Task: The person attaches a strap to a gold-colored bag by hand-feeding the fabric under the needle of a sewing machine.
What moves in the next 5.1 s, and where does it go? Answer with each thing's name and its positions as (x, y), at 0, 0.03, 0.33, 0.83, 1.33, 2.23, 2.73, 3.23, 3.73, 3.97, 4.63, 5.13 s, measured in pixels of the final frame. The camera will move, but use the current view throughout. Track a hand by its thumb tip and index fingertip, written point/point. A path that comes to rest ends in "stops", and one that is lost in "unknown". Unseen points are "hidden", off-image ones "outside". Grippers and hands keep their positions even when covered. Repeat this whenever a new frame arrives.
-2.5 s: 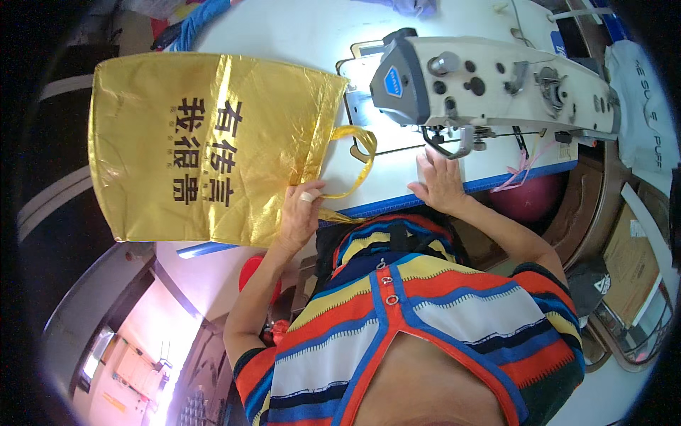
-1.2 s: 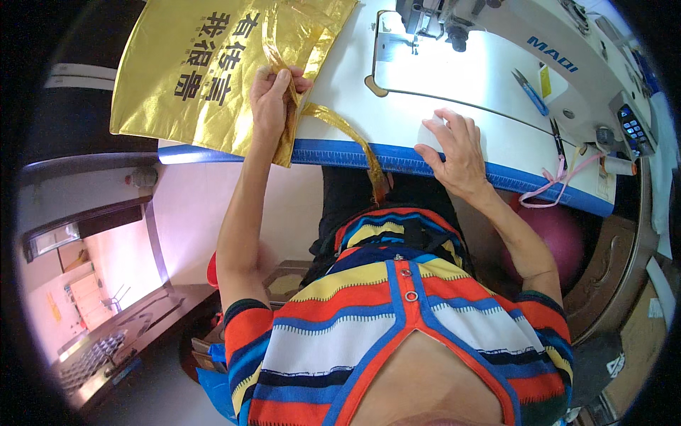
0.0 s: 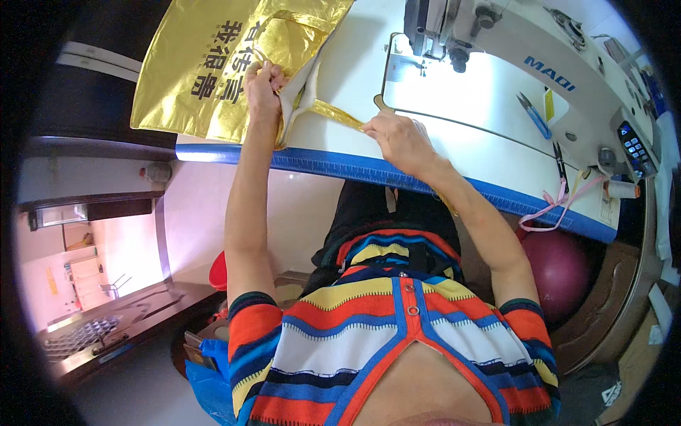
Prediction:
gold foil bag with black Chinese lettering: (229, 66) (229, 65) (209, 85) (215, 87) (230, 97) (234, 101) stops
gold fabric strap: (360, 126) (360, 127) (352, 134) (354, 133) (375, 150) (429, 129) (423, 151) (409, 142) (401, 140) (402, 139) (402, 141) (409, 120)
left hand: (269, 61)/(266, 62) (268, 59)/(265, 60) (162, 65)/(152, 65) (270, 53)/(281, 43) (307, 71)/(293, 60) (316, 76)/(300, 60) (324, 85)/(311, 65) (327, 78)/(324, 66) (321, 82)/(325, 63) (324, 84)/(324, 65) (321, 89)/(345, 80) (337, 88)/(344, 82)
right hand: (371, 133)/(371, 133) (373, 134)/(373, 133) (368, 137)/(366, 139) (371, 143)/(370, 136) (392, 168)/(389, 157) (504, 139)/(486, 139) (449, 108)/(447, 127) (378, 94)/(372, 80) (368, 89)/(364, 86) (363, 85)/(363, 77) (365, 89)/(361, 70) (406, 97)/(408, 79)

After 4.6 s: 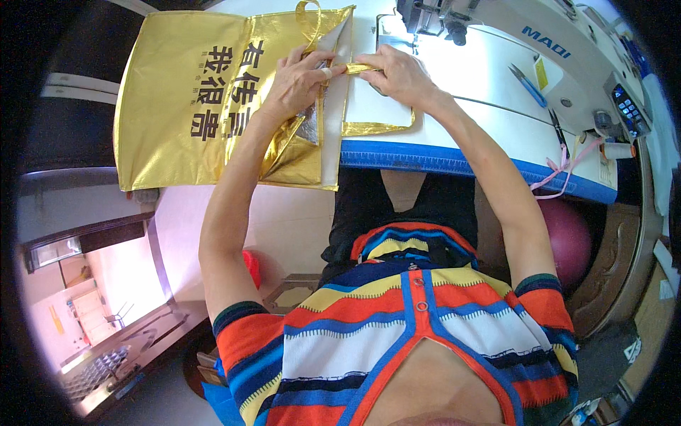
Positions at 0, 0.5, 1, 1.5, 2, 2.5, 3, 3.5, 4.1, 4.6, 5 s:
gold fabric strap: (411, 121) (418, 99) (418, 99) (420, 108) (396, 119) (405, 121) (418, 110) (414, 107) (414, 110) (413, 108) (406, 100)
left hand: (319, 79)/(343, 68) (336, 77)/(342, 70) (341, 78)/(336, 69) (339, 79)/(338, 72) (335, 77)/(341, 68) (342, 73)/(343, 58) (340, 67)/(341, 61) (358, 79)/(340, 70) (355, 75)/(343, 74) (342, 67)/(339, 63) (317, 65)/(320, 65)
right hand: (364, 75)/(358, 57) (411, 78)/(407, 61) (417, 72)/(409, 67) (414, 87)/(406, 78) (361, 82)/(348, 68) (379, 76)/(364, 67) (387, 67)/(364, 64) (384, 63)/(360, 59) (389, 66)/(368, 57) (392, 68)/(376, 63) (396, 67)/(375, 56)

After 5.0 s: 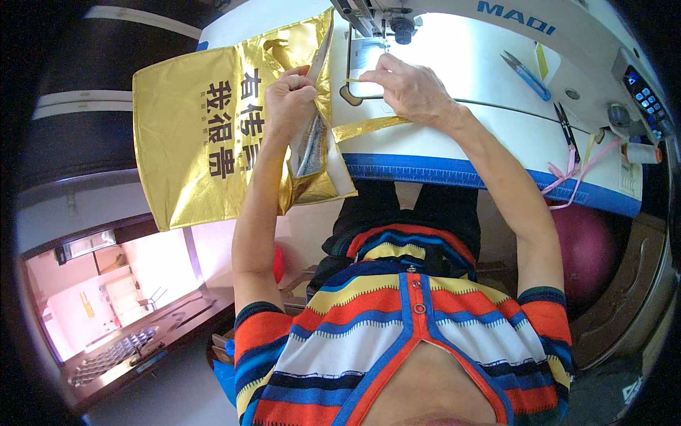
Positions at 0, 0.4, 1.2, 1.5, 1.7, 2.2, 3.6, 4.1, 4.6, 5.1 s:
gold foil bag with black Chinese lettering: (236, 126) (236, 126) (241, 134) stops
gold fabric strap: (398, 120) (398, 121) (416, 140) (423, 141) (426, 139) (418, 138) (420, 131) stops
left hand: (313, 91)/(317, 89) (313, 91)/(316, 88) (347, 93)/(348, 86) (356, 109)/(344, 86) (355, 107)/(341, 80) (343, 88)/(347, 73) (351, 89)/(350, 80) (354, 89)/(351, 77) (352, 87)/(347, 75) (339, 83)/(321, 61)

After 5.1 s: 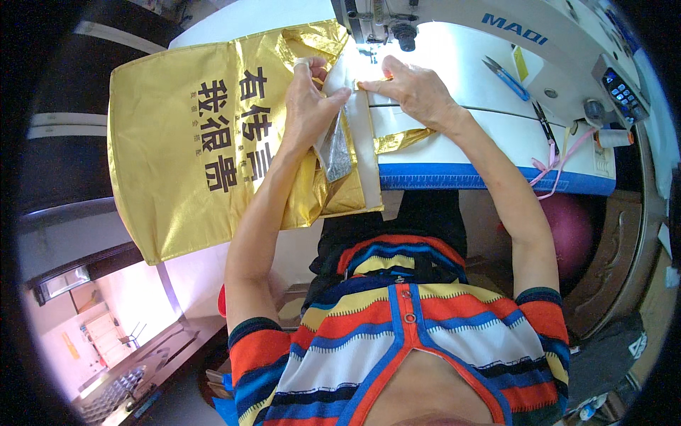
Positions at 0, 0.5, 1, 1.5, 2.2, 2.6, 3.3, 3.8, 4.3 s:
gold fabric strap: (424, 133) (425, 131) (426, 132) (427, 131) (429, 135) (436, 141) stops
left hand: (342, 86)/(324, 64) (285, 80)/(295, 53) (345, 85)/(352, 66) (340, 96)/(334, 66) (338, 108)/(341, 81) (339, 123)/(344, 97) (362, 98)/(361, 92) (331, 95)/(342, 90) (337, 102)/(347, 90)
right hand: (391, 80)/(358, 82) (389, 82)/(360, 81) (391, 82)/(366, 75) (395, 82)/(358, 80) (397, 81)/(368, 80) (396, 81)/(375, 77) (390, 88)/(366, 82) stops

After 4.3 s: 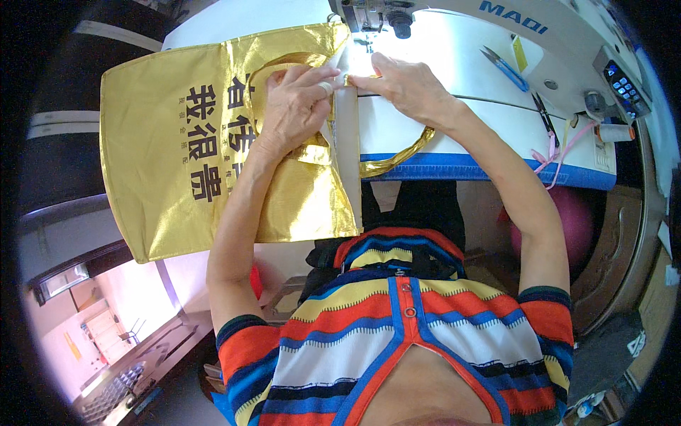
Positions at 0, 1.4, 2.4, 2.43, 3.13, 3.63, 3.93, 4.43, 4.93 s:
gold fabric strap: (428, 134) (436, 108) (430, 124) (432, 124) (434, 119) (427, 119) (435, 116) (441, 108) (440, 107)
left hand: (321, 95)/(332, 82) (334, 98)/(343, 80) (332, 95)/(343, 82) (332, 94)/(342, 82) (335, 95)/(343, 83) (323, 96)/(336, 80) (331, 91)/(340, 77) stops
right hand: (382, 79)/(352, 74) (361, 144)/(362, 138) (433, 114)/(427, 109) (435, 113)/(429, 108) (430, 86)/(426, 79) unknown

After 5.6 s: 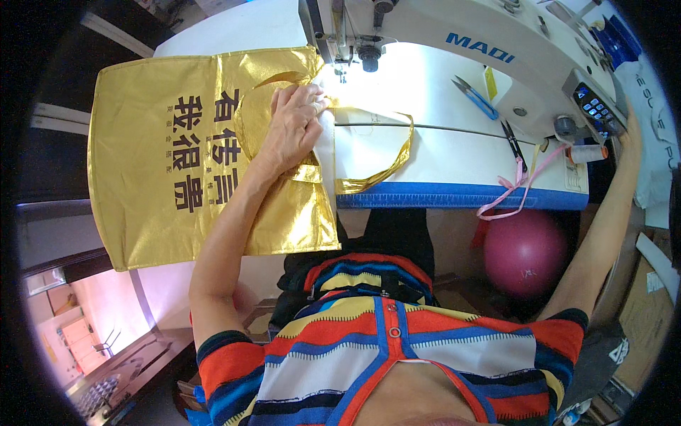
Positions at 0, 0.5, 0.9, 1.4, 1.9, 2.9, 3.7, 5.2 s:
gold fabric strap: (411, 136) (411, 135) (411, 135) (411, 136) (412, 135) (413, 135) (410, 140) (401, 160)
right hand: (626, 98)/(616, 93) (625, 95)/(616, 93) (624, 98)/(615, 95) (623, 94)/(613, 94) (624, 99)/(616, 95) (635, 106)/(628, 102) (391, 87)/(389, 81) (360, 115)/(350, 109)

